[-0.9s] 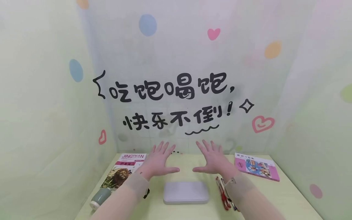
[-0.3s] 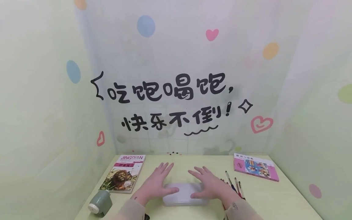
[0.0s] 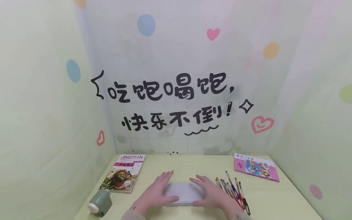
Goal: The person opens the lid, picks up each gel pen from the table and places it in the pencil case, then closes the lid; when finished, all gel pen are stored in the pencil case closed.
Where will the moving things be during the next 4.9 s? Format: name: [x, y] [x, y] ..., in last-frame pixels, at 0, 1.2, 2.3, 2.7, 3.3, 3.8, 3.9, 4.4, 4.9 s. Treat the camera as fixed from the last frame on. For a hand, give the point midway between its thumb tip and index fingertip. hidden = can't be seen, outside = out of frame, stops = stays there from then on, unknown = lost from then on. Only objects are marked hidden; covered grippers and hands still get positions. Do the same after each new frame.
left hand: [176, 185] [171, 195] stops
right hand: [191, 193] [194, 196] [199, 188] [205, 183] [203, 173] [203, 167] [203, 168] [204, 170] [218, 177]

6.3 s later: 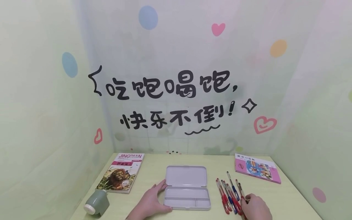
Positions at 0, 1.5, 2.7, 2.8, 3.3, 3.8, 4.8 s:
red gel pen: hidden [228, 185] [185, 194] [185, 194] [184, 197] stops

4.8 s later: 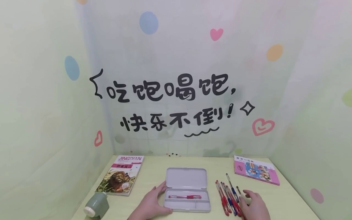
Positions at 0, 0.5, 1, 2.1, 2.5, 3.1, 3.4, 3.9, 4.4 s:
black gel pen: [241, 194] [246, 202] [244, 201] [201, 190] [187, 190] [183, 194] stops
right hand: [244, 198] [247, 205] [246, 204] [200, 192] [188, 194] [182, 196] [182, 196] [184, 195] [209, 185]

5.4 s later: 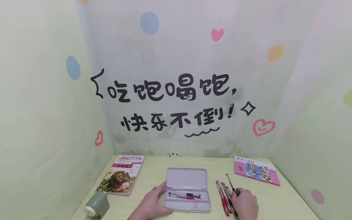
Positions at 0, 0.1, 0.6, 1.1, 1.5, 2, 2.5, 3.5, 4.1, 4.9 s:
blue gel pen: [233, 187] [233, 187] [233, 187] [229, 181] [215, 177] [191, 185] [185, 193] stops
right hand: [237, 194] [237, 195] [237, 196] [235, 187] [219, 182] [196, 189] [190, 196] [192, 195] [214, 189] [239, 207]

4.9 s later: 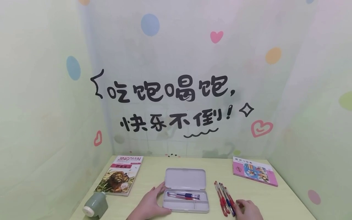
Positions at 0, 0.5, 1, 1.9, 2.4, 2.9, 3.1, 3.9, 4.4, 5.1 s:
red gel pen: [233, 202] [234, 201] [235, 201] [195, 190] [183, 192] stops

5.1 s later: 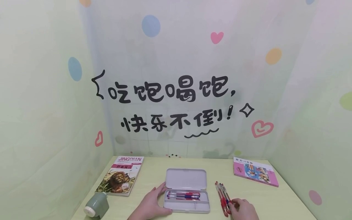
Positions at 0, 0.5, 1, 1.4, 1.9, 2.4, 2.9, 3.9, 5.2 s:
red gel pen: [229, 199] [231, 200] [233, 200] [231, 195] [207, 187] [185, 191] [183, 196] stops
right hand: [232, 207] [235, 208] [237, 208] [236, 199] [212, 190] [192, 193] [188, 196] [215, 189] [232, 206]

